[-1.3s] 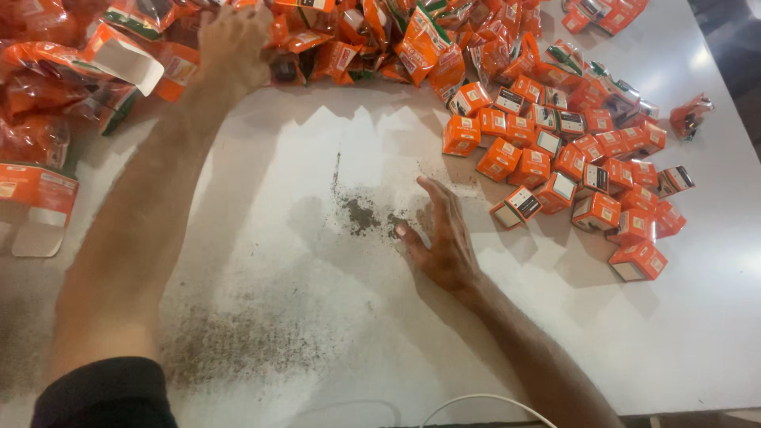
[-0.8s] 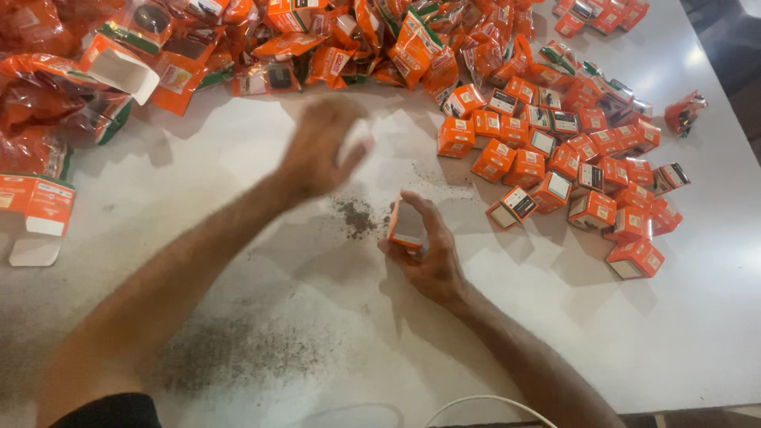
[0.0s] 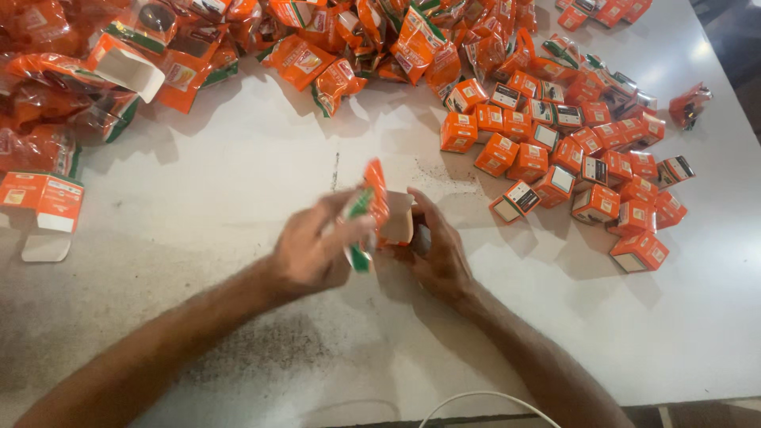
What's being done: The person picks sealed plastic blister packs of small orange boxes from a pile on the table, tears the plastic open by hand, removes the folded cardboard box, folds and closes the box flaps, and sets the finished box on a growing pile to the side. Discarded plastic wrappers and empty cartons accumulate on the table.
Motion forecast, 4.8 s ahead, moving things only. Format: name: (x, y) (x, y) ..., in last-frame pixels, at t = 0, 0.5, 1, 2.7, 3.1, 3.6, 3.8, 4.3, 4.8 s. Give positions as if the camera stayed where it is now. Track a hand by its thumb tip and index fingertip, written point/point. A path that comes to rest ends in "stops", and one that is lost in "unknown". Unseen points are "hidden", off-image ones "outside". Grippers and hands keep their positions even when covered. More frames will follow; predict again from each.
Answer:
small orange cardboard box: (398, 220) (391, 220) (386, 222) (468, 152) stops
orange and green plastic packet: (366, 214) (385, 221) (382, 228) hidden hidden hidden hidden hidden hidden
small orange cardboard box: hidden hidden hidden hidden hidden (392, 206) (410, 200) (388, 200) (401, 184)
orange and green plastic packet: (182, 78) (182, 78) (182, 78) (182, 78) (182, 78) (182, 78) (182, 78) (266, 118) (393, 206)
left hand: (358, 227)/(368, 218) (392, 241)/(391, 226) (378, 224)/(377, 213) (369, 205)/(370, 183) (152, 48)/outside (386, 204)/(387, 181) (343, 154)/(343, 129) (263, 132)/(278, 111) (391, 227)/(394, 197)
right hand: (396, 247)/(408, 197) (386, 254)/(399, 223) (385, 251)/(404, 212) (415, 197)/(456, 161) (386, 237)/(402, 182) (377, 248)/(400, 184) (387, 230)/(408, 188) (384, 228)/(393, 196) (386, 204)/(396, 175)

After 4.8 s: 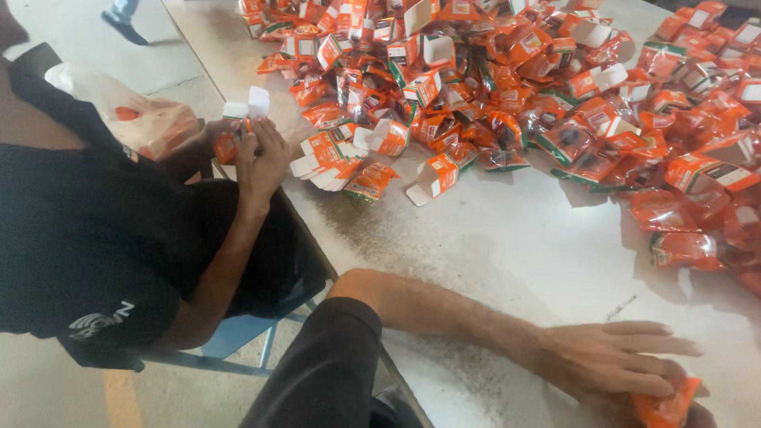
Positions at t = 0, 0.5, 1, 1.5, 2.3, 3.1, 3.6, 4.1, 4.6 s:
small orange cardboard box: (669, 391) (690, 392) (678, 387) (669, 383) (662, 397) (665, 416) outside outside outside
orange and green plastic packet: (686, 250) (686, 250) (686, 250) (686, 250) (686, 250) (686, 250) (686, 250) (686, 250) (698, 263)
left hand: (627, 415)/(662, 395) (660, 408)/(679, 385) (647, 401)/(660, 380) (645, 394)/(651, 366) (634, 392)/(665, 389) outside/(611, 408) (610, 351)/(628, 329) unknown
right hand: (624, 390)/(661, 379) (623, 387)/(663, 374) (628, 396)/(673, 384) (629, 403)/(690, 399) (631, 415)/(654, 401) (615, 422)/(685, 413) (757, 386)/outside (671, 367)/(757, 352) (638, 386)/(687, 372)

